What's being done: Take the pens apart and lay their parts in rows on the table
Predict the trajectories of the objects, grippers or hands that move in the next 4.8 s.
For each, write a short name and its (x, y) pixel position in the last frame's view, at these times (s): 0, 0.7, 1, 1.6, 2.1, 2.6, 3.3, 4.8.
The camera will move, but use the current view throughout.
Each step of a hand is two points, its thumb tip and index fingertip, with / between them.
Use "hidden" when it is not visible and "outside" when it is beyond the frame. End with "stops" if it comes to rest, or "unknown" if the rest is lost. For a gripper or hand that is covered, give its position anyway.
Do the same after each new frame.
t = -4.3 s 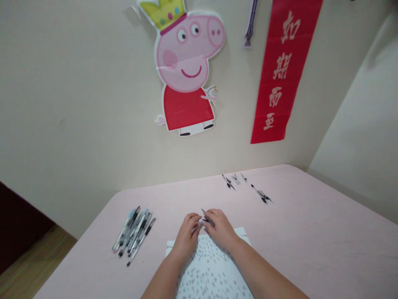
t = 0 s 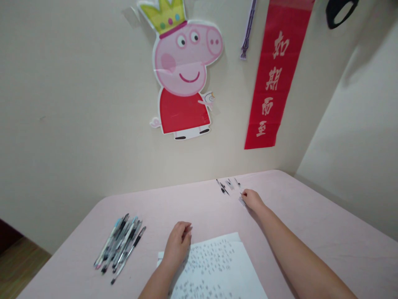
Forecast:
clear pen with black grip (barrel): (129, 255) (129, 255) (129, 255) (129, 255) (129, 255) (142, 234) (145, 238) (192, 238)
pen cap with black clip: (142, 231) (142, 231) (142, 231) (142, 231) (142, 231) (144, 231) (149, 232) (197, 235)
left hand: (188, 234)/(192, 227) (188, 234)/(192, 227) (188, 234)/(191, 228) (188, 234)/(192, 229) (168, 232)/(171, 227) (141, 237)/(140, 237) (145, 237)/(145, 237) (193, 239)/(198, 237)
right hand: (243, 196)/(241, 198) (212, 220)/(209, 224) (194, 242)/(187, 240) (198, 241)/(192, 241) (198, 242)/(193, 242) (199, 242)/(193, 243) (198, 242)/(193, 242) (198, 230)/(197, 235)

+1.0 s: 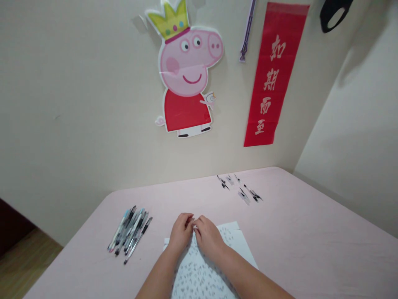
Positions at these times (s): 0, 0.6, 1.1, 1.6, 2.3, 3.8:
clear pen with black grip (barrel): (138, 240) (138, 240) (138, 240) (149, 222) (152, 226) (195, 225)
pen cap with black clip: (149, 221) (149, 221) (149, 221) (151, 220) (155, 221) (199, 222)
left hand: (191, 221)/(194, 217) (191, 222)/(195, 218) (173, 219)/(175, 216) (149, 224)/(148, 224) (152, 224)/(152, 225) (196, 225)/(200, 224)
right hand: (197, 228)/(191, 227) (200, 228)/(195, 227) (201, 229)/(195, 229) (201, 229)/(196, 229) (201, 228)/(195, 229) (200, 217)/(199, 221)

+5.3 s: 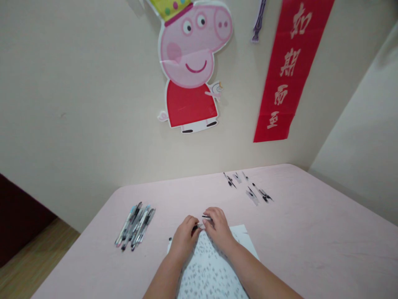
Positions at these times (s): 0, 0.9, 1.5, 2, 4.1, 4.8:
small clear pen tip: hidden hidden (204, 222) (206, 218) (212, 220) (212, 220)
black ink refill: hidden hidden hidden (201, 219) (223, 202) (214, 213)
left hand: (199, 228)/(201, 226) (198, 227)/(201, 224) (197, 225)/(200, 225) (196, 225)/(198, 226) (196, 231)/(208, 225) (197, 230)/(197, 218)
right hand: (206, 221)/(203, 215) (205, 223)/(202, 224) (206, 221)/(203, 221) (208, 217)/(206, 217) (223, 205)/(221, 201) (220, 216)/(216, 210)

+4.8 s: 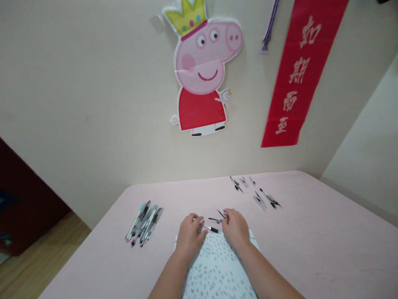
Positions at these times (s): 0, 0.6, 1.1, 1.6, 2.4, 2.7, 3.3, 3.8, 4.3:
clear pen with black grip (barrel): (207, 228) (209, 229) (208, 224) (202, 218) hidden hidden (228, 184) stops
black ink refill: (221, 214) (216, 214) (212, 219) (201, 215) (224, 179) (224, 177) (225, 181) stops
left hand: (204, 231)/(204, 219) (202, 228)/(207, 222) (199, 222)/(203, 217) (189, 218)/(189, 213) (192, 216)/(193, 214) stops
right hand: (227, 218)/(223, 212) (222, 217)/(217, 214) (217, 218)/(211, 215) (210, 227)/(200, 216) (226, 186)/(222, 179) (226, 184)/(223, 177) (216, 191)/(212, 190) (207, 220)/(205, 221) (207, 225)/(207, 230)

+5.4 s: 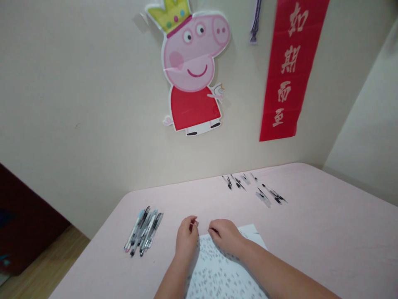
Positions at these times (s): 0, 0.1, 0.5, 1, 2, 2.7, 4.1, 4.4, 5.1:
white pen with light blue cap (barrel): hidden hidden hidden (144, 219) (192, 214) (198, 229) (197, 226) (199, 225) (206, 222)
light blue pen cap: hidden hidden hidden hidden (201, 207) (208, 225) (214, 219) stops
right hand: (211, 230)/(211, 235) (211, 230)/(211, 235) (212, 230)/(210, 235) (212, 230)/(210, 235) (211, 221)/(210, 222) (209, 228)/(206, 227) (218, 218)/(214, 219) (214, 219)/(209, 214) (212, 220)/(210, 224)

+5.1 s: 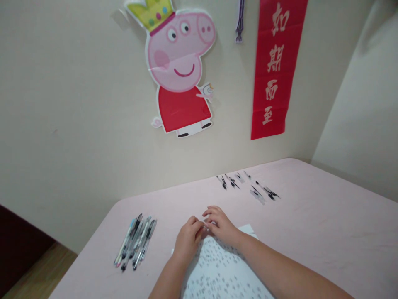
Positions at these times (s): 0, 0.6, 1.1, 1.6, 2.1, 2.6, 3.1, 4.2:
white pen with light blue cap (barrel): (201, 226) (201, 228) (203, 228) (203, 228) (202, 228) (199, 225) (198, 224) (186, 225)
small silver pen tip: (206, 224) (206, 227) (207, 226) (206, 225) (206, 224) (209, 221) (212, 218) hidden
left hand: (203, 227)/(208, 230) (200, 230)/(205, 230) (202, 228)/(206, 231) (202, 228)/(205, 232) (202, 229)/(205, 230) (197, 227)/(201, 229) (196, 226)/(200, 229) (184, 226)/(189, 224)
right hand: (207, 224)/(206, 228) (206, 222)/(205, 225) (207, 224)/(205, 225) (207, 224)/(205, 225) (209, 224)/(206, 226) (210, 221)/(207, 221) (214, 220)/(210, 221) (217, 214)/(214, 214)

